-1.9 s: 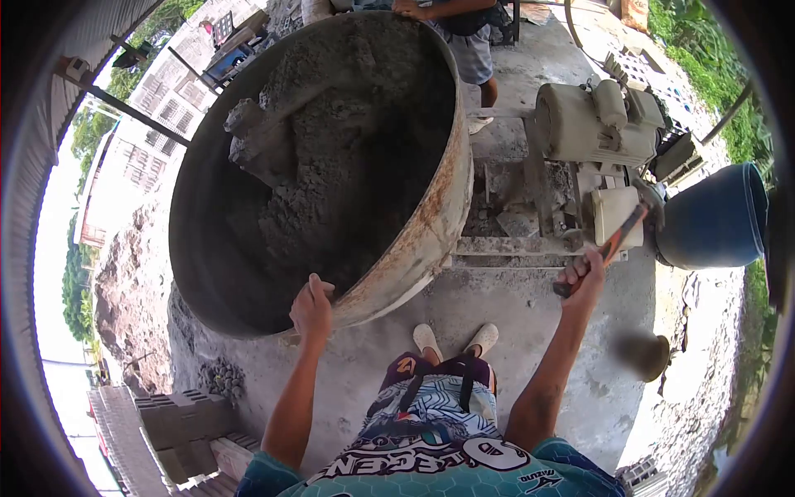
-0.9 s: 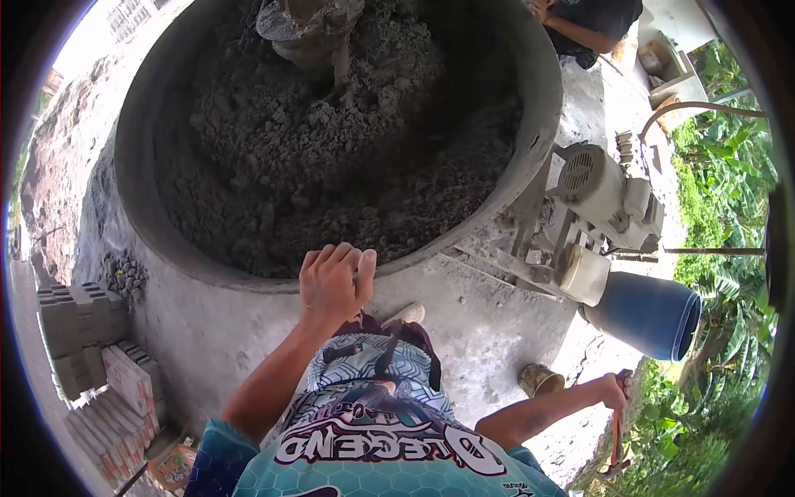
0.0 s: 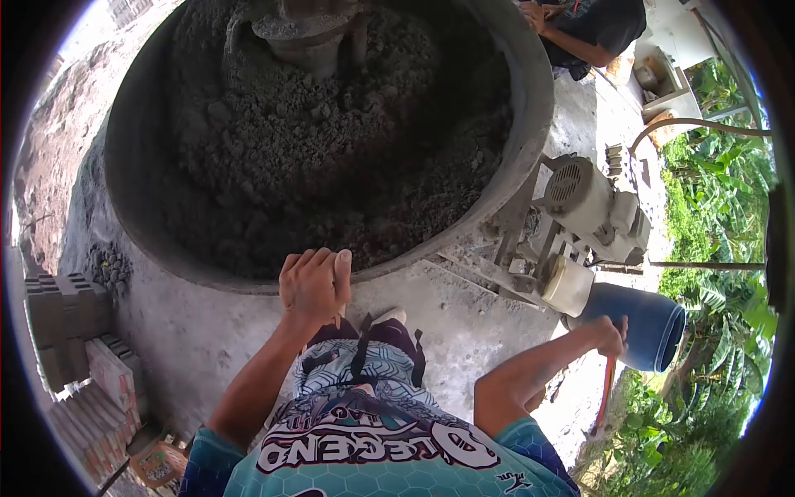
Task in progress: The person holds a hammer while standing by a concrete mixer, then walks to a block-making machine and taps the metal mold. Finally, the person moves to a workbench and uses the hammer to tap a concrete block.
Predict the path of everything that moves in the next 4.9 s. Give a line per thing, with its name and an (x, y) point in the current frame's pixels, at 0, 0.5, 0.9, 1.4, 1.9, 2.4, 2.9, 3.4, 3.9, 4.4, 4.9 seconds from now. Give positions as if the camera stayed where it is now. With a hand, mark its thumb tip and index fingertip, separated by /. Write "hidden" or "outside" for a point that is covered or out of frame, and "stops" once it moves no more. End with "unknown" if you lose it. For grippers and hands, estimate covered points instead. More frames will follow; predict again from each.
claw hammer with orange handle: (609, 376) (622, 366) (528, 198) (640, 397) (546, 285) (545, 243) (456, 376) (423, 390) (384, 405) (522, 355) (588, 266)
left hand: (345, 256)/(336, 276) (339, 256)/(335, 277) (334, 258)/(332, 275) (342, 258)/(337, 275) (338, 273)/(334, 284) (346, 282)/(338, 288) (335, 286)/(329, 290) (320, 293)/(315, 273) (311, 303)/(311, 281) (340, 305)/(344, 282) (497, 233)/(491, 230)
right hand: (618, 326)/(616, 323) (607, 367)/(599, 377) (560, 244)/(557, 251) (638, 370)/(630, 371) (538, 304)/(541, 314) (535, 259)/(534, 268) (448, 393)/(454, 396) (375, 419)/(374, 424) (384, 410)/(382, 408) (507, 378)/(494, 370) (568, 268)/(564, 279)

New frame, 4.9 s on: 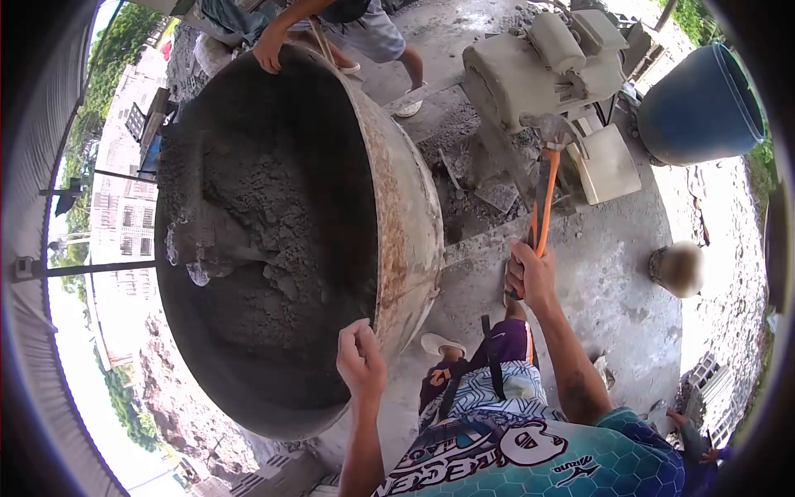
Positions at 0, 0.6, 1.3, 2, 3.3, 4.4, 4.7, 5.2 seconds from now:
claw hammer with orange handle: (543, 205) (704, 127) (685, 81) (644, 28) (420, 250) (405, 438) (297, 439) (270, 422)
left hand: (364, 330)/(366, 325) (365, 293)/(373, 306) (362, 299)/(365, 309) (351, 295)/(361, 308) (344, 387)/(351, 385) (354, 491)/(360, 490) (314, 483)/(321, 481) (255, 462)/(261, 461)
right hand: (514, 242)/(521, 258) (689, 92)/(682, 101) (655, 48)/(652, 66) (620, 29)/(566, 13) (466, 264)/(464, 305) (408, 444)/(416, 442) (301, 447)/(307, 442) (273, 430)/(278, 426)

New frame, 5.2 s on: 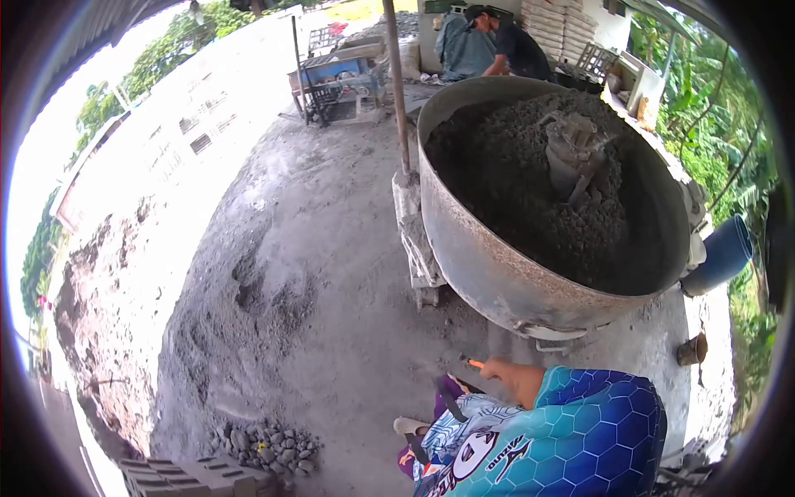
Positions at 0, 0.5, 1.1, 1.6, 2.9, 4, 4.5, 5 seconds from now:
claw hammer with orange handle: (479, 365) (463, 362) (357, 209) (347, 199) (357, 113) (436, 104) (427, 97) (464, 88)
left hand: (377, 450)/(382, 451) (280, 327)/(285, 334) (263, 249)/(267, 257) (266, 172)/(268, 178) (363, 87)/(361, 92) (444, 75)/(442, 79) (470, 77)/(468, 81) (487, 86)/(485, 89)
right hand: (486, 377)/(489, 374) (455, 368)/(458, 371) (352, 218)/(356, 222) (339, 201)/(338, 203) (355, 112)/(353, 112) (438, 102)/(434, 102) (428, 94)/(424, 95) (460, 83)/(456, 86)

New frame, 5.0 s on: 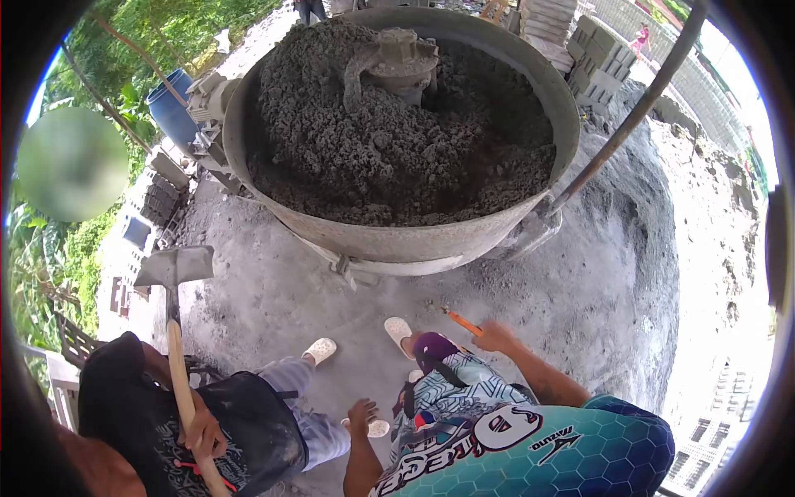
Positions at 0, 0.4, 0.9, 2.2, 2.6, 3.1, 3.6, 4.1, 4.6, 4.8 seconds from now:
claw hammer with orange handle: (470, 327) (327, 288) (194, 229) (137, 156) (143, 156) (206, 124) (112, 159) (160, 135) (210, 109) (173, 121)
left hand: (364, 399)/(369, 400) (295, 347)/(303, 348) (199, 245)/(212, 243) (142, 149)/(152, 147) (139, 153)/(144, 157) (190, 127)/(193, 130) (121, 151)/(126, 151) (155, 134)/(159, 137) (204, 110)/(206, 114) (167, 122)/(171, 126)
right hand: (474, 344)/(483, 340) (338, 304)/(354, 296) (197, 245)/(202, 234) (302, 284)/(305, 290) (273, 298)/(281, 298) (268, 255)/(271, 261) (277, 271)/(278, 277) (258, 291)/(261, 295) (249, 283)/(251, 289) (251, 294)/(255, 299)

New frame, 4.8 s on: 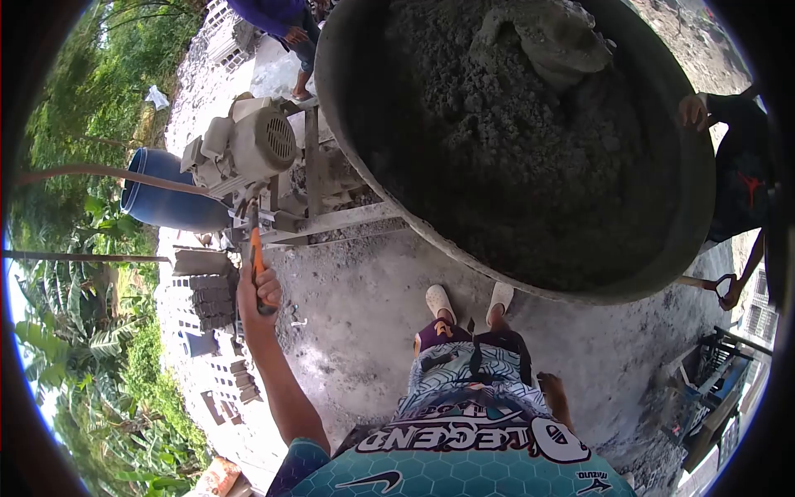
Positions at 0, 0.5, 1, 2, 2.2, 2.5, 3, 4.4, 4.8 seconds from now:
claw hammer with orange handle: (257, 251) (334, 178) (154, 321) (208, 235) (314, 160) (185, 245) (291, 193) (220, 233) (240, 265)
left hand: (244, 259)/(262, 263) (299, 184)/(312, 188) (161, 307)/(166, 302) (229, 194)/(243, 193) (305, 163)/(320, 175) (187, 247)/(200, 247) (280, 203)/(292, 216) (228, 218)/(245, 205) (225, 280)/(241, 285)
right hand: (541, 378)/(539, 378) (553, 382)/(547, 382) (559, 371)/(555, 373) (540, 399)/(535, 398) (515, 400)/(513, 398) (538, 393)/(532, 393) (512, 402)/(508, 404) (547, 402)/(541, 402) (555, 373)/(550, 375)

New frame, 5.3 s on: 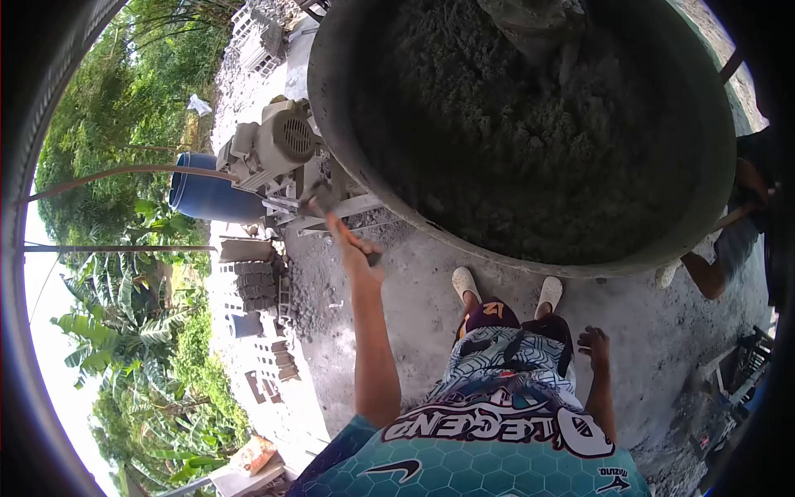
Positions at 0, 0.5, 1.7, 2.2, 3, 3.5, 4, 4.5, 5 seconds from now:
claw hammer with orange handle: (343, 230) (257, 437) (489, 312) (460, 458) (611, 413) (524, 469) (531, 292) outside (471, 403)
left hand: (321, 254)/(332, 250) (259, 437)/(251, 426) (474, 319)/(497, 320) (458, 461)/(475, 455) (603, 414)/(615, 414) (514, 480)/(530, 471) (505, 334)/(524, 325) (397, 495)/(408, 484) (460, 415)/(481, 414)
right hand: (591, 328)/(587, 328) (624, 342)/(621, 345) (640, 391)/(636, 391) (647, 378)/(644, 379) (688, 293)/(687, 296) (672, 287)/(668, 289) (688, 303)/(685, 304) (695, 306)/(691, 307) (686, 312)/(682, 314)

